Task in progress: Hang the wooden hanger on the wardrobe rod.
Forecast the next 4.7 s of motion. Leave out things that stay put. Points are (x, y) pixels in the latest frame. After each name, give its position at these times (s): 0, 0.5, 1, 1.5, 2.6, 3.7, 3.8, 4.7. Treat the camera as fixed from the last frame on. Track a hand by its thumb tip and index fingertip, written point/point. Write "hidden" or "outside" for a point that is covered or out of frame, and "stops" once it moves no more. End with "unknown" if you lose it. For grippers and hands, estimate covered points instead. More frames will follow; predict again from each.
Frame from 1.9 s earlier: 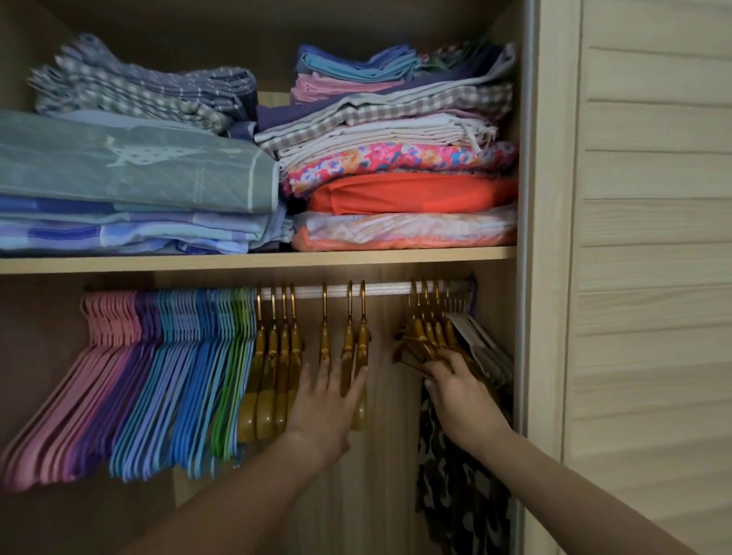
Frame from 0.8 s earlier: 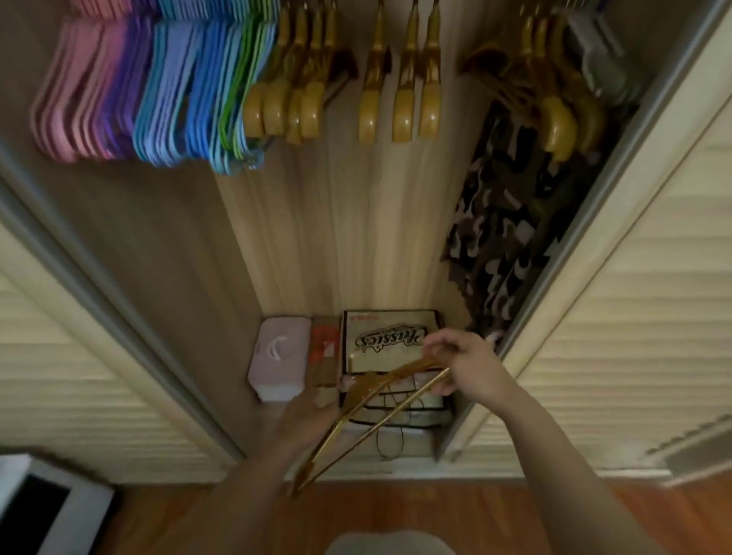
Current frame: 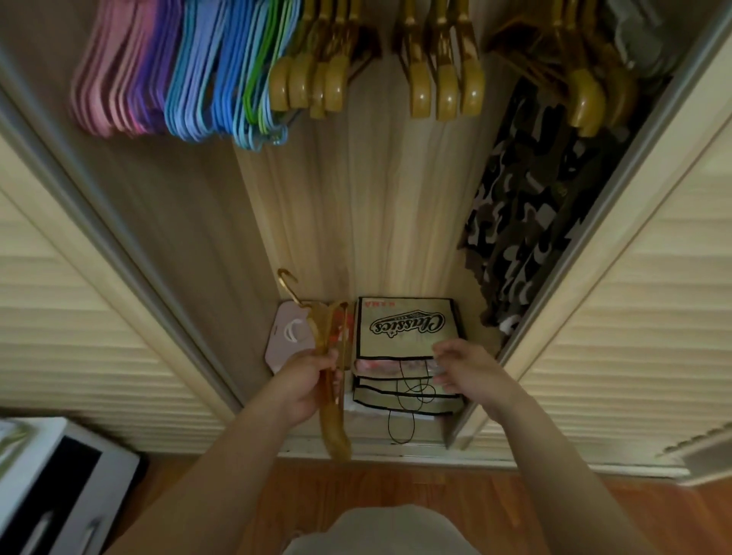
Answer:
wooden hanger: (332, 366) (379, 327) (507, 156) (514, 5) (491, 31) (493, 66) stops
wooden hanger: hidden hidden hidden hidden hidden (566, 24) (563, 22) (474, 163)
left hand: (337, 363)/(338, 362) (400, 327)/(404, 334) (352, 164)/(351, 133) (329, 104)/(333, 32) (377, 104)/(391, 48) (347, 143)/(330, 164) (343, 137)/(330, 157) (347, 239)/(347, 257)
right hand: (438, 357)/(429, 352) (416, 363)/(403, 341) (555, 176)/(553, 160) outside (526, 17)/(525, 4) (558, 133)/(571, 45) (557, 125)/(569, 40) (507, 149)/(506, 141)

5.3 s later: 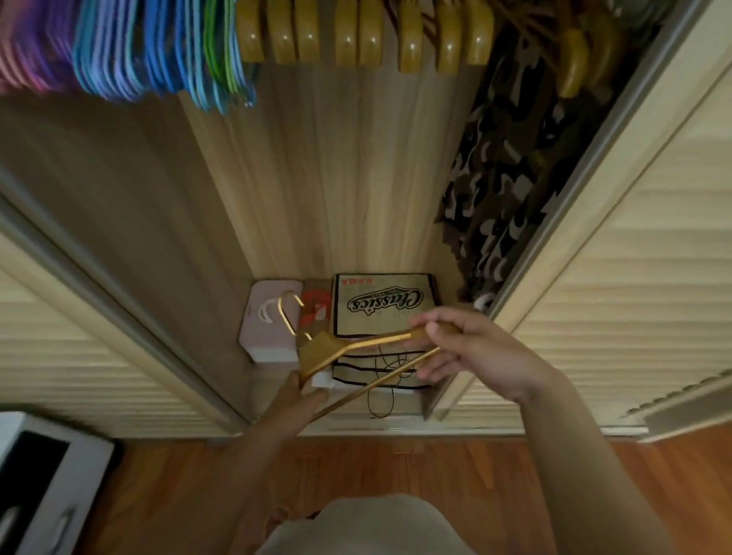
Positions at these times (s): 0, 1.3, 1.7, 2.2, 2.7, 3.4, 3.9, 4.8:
wooden hanger: (349, 355) (369, 335) (489, 171) outside outside outside outside outside
wooden hanger: (568, 48) (568, 48) (568, 48) (568, 48) (568, 48) (568, 48) (568, 48) outside
left hand: (327, 388)/(316, 382) (401, 360)/(411, 359) (363, 151)/(377, 116) outside outside outside outside (414, 81)/outside
right hand: (425, 326)/(409, 326) (412, 362)/(414, 360) (531, 208)/(540, 186) outside outside outside outside (527, 88)/outside

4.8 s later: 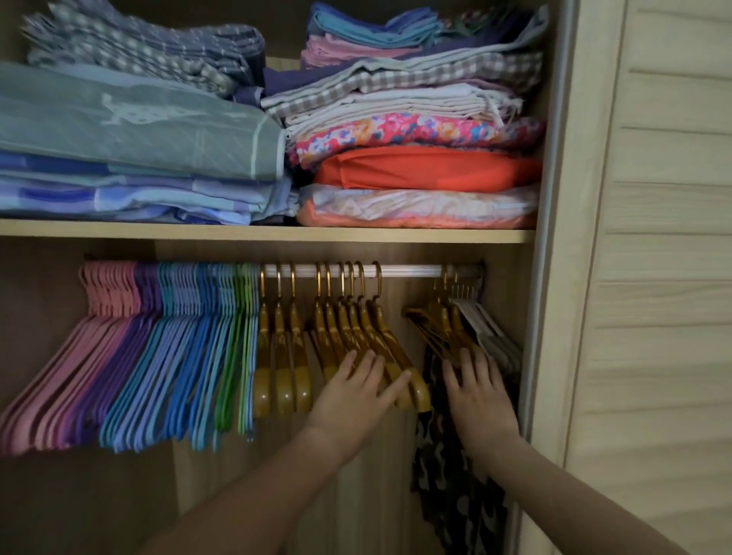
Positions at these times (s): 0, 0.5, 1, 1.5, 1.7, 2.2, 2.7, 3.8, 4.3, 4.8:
wooden hanger: (446, 330) (441, 338) (411, 320) (420, 367) (422, 415) outside outside (444, 368) (409, 321) (385, 340)
left hand: (371, 416)/(408, 361) (323, 401)/(358, 352) (300, 398)/(322, 350) (336, 419)/(351, 355) (348, 468)/(355, 420) outside outside (365, 412)/(384, 353) (344, 401)/(367, 352) (328, 393)/(342, 345)
right hand: (453, 410)/(447, 351) (452, 376)/(455, 332) (429, 333)/(424, 314) (445, 396)/(437, 369) (451, 439)/(441, 415) outside outside (466, 402)/(474, 372) (418, 343)/(425, 326) (383, 357)/(388, 343)

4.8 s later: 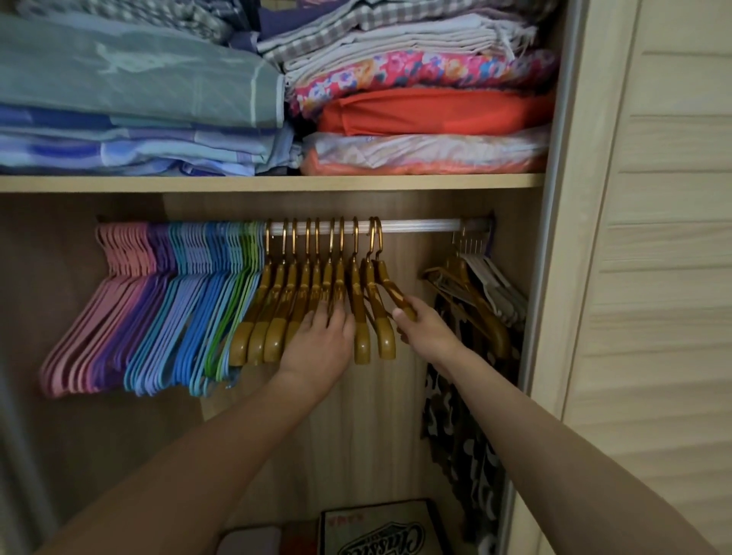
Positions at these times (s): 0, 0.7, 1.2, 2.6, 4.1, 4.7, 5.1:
wooden hanger: (392, 292) (379, 305) stops
wooden hanger: (474, 303) (459, 290) (461, 290) outside (433, 506) (433, 316) (414, 273)
left hand: (338, 340)/(350, 296) (340, 374)/(352, 346) (337, 375)/(344, 353) outside outside/(399, 540) (299, 371)/(297, 321) (300, 358)/(294, 319)
right hand: (390, 306)/(395, 294) (466, 363)/(454, 312) (485, 362)/(472, 308) (445, 507)/(438, 521) (464, 550)/(467, 520) (450, 342)/(459, 323) (423, 295)/(434, 282)

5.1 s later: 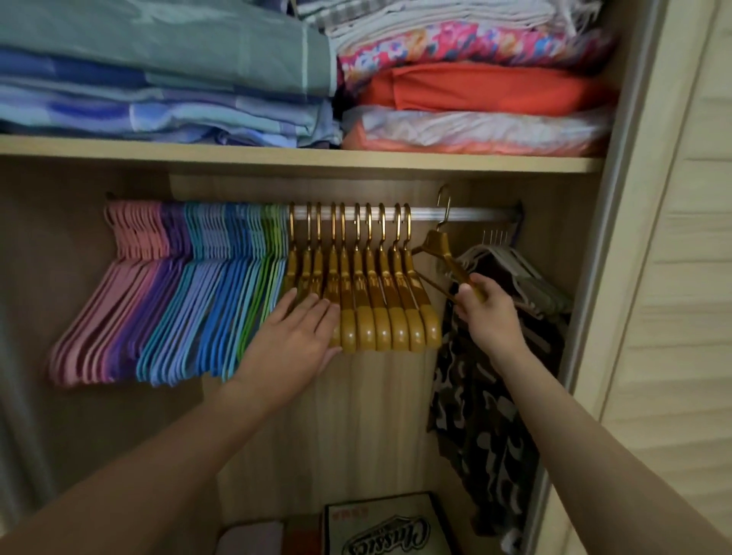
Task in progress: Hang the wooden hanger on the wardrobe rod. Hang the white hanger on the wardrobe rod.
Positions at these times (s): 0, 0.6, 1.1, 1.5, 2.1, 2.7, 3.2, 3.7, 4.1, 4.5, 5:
wooden hanger: (446, 261) (407, 284) (396, 287) (422, 315) stops
white hanger: hidden hidden hidden hidden hidden hidden (423, 271) (421, 268) (420, 269) (393, 522) outside
bunch of white hangers: (517, 278) (517, 278) (517, 278) (517, 278) (493, 267) (484, 268) (444, 264) (439, 260) (434, 257) (451, 349) (451, 349)
left hand: (334, 347)/(327, 305) (320, 348)/(313, 306) (314, 359)/(321, 308) (338, 339)/(341, 313) (355, 326)/(362, 305) (346, 334)/(355, 316) (330, 342)/(337, 328) (309, 342)/(322, 321) (292, 403)/(309, 389) outside outside
right hand: (461, 283)/(470, 270) (415, 294)/(408, 285) (401, 295)/(392, 288) (439, 289)/(436, 293) (516, 308)/(527, 271) (497, 302)/(504, 276) (456, 300)/(461, 268) (460, 275)/(458, 255) (442, 291)/(441, 294) (441, 509)/(435, 514) outside

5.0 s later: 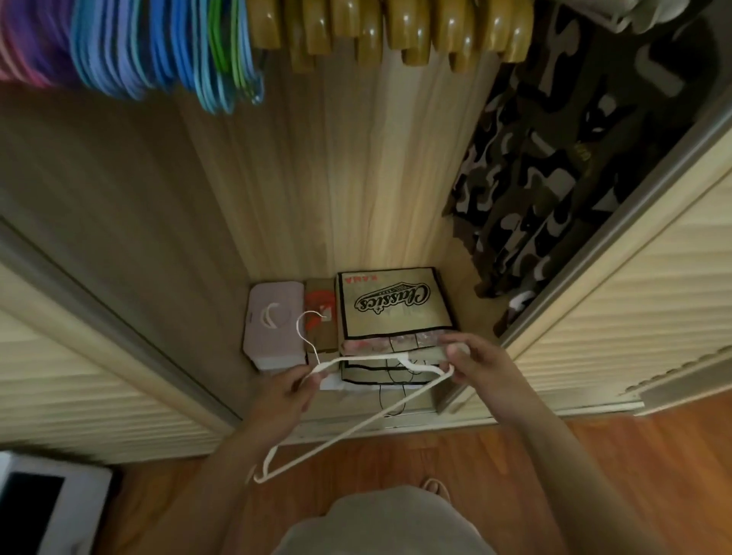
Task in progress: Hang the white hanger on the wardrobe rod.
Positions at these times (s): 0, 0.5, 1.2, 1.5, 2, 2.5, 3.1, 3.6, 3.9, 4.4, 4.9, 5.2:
white hanger: (349, 389) (346, 400) (320, 358) (319, 375) (323, 378) (379, 320) (595, 7) outside outside outside stops
bunch of white hangers: (629, 11) (629, 11) (629, 11) (629, 11) (629, 11) (629, 11) (629, 11) (629, 11) (629, 11) outside outside outside
left hand: (317, 370)/(328, 382) (330, 384)/(331, 399) (297, 356)/(311, 362) (285, 357)/(288, 346) (296, 363)/(299, 353) (376, 346)/(379, 341) outside outside outside outside outside outside
right hand: (446, 349)/(438, 348) (450, 351)/(448, 366) (449, 346)/(438, 355) (409, 382)/(400, 391) (405, 386)/(404, 409) (429, 362)/(424, 335) (670, 47)/(657, 22) outside outside outside outside outside

